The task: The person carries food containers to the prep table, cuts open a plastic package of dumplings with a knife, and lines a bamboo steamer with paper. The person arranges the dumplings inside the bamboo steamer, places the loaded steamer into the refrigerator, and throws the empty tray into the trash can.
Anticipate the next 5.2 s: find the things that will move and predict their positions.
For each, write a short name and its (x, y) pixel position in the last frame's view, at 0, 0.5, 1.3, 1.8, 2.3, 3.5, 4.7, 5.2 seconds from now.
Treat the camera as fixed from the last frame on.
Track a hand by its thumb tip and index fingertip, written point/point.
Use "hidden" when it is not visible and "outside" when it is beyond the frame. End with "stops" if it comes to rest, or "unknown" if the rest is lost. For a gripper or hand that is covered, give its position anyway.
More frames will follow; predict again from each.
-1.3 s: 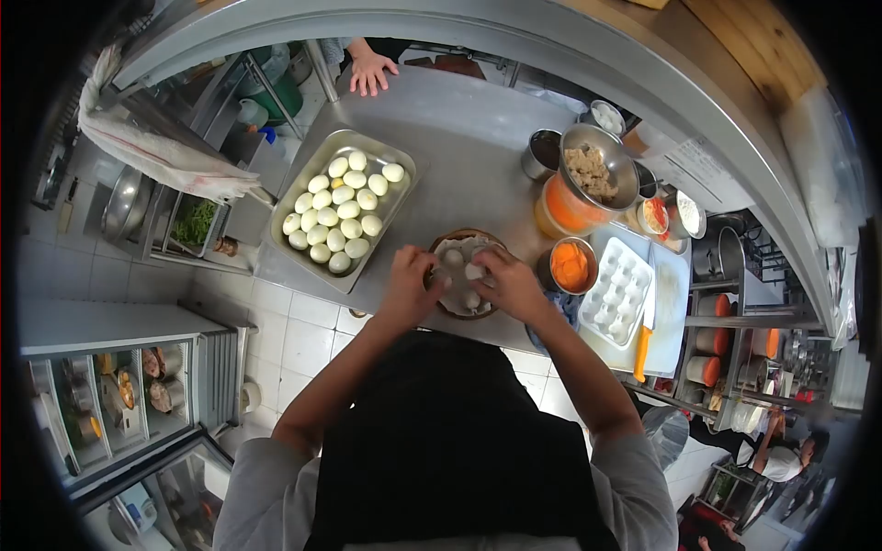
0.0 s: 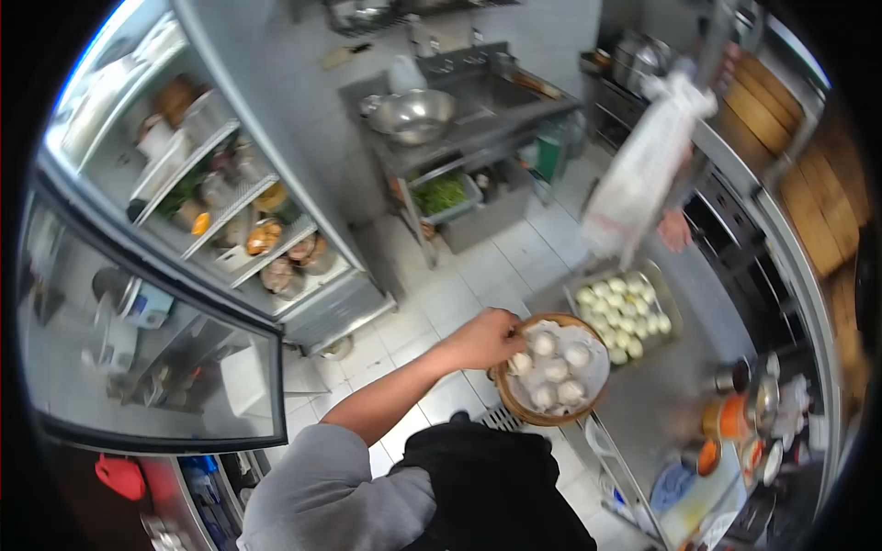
bamboo steamer with dumplings: (553, 369) (349, 274) (142, 160) (150, 157) stops
white plastic dumpling tray: (602, 444) (545, 405) (357, 262) (383, 287) (548, 524) (619, 541) (619, 541) (618, 533)

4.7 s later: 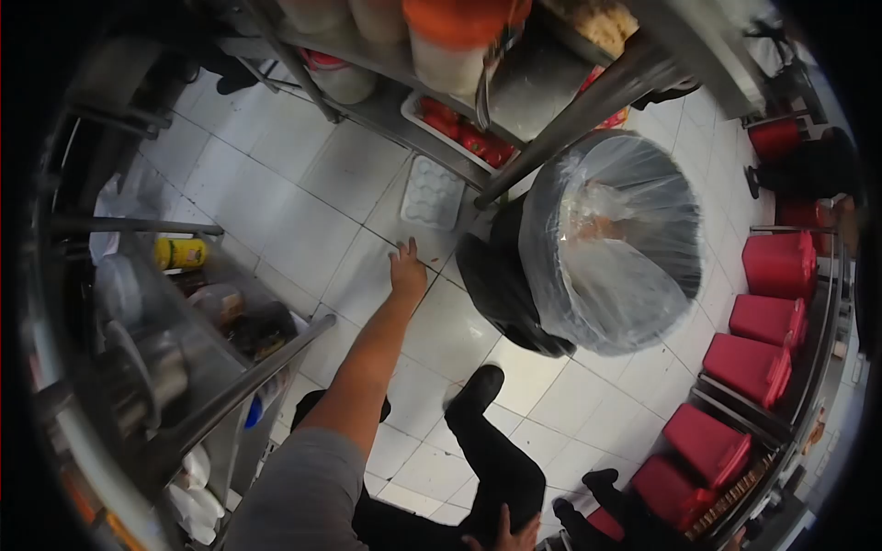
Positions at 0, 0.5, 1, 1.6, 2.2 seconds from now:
white plastic dumpling tray: (431, 193) (394, 230) (675, 338) (659, 360) hidden
left hand: (420, 271)/(411, 263) (413, 266)/(412, 256) (642, 443)/(668, 433) (372, 548)/(370, 539) outside
right hand: (475, 537)/(509, 509) (487, 518)/(525, 486) (474, 519)/(491, 487) (526, 504)/(528, 484) outside

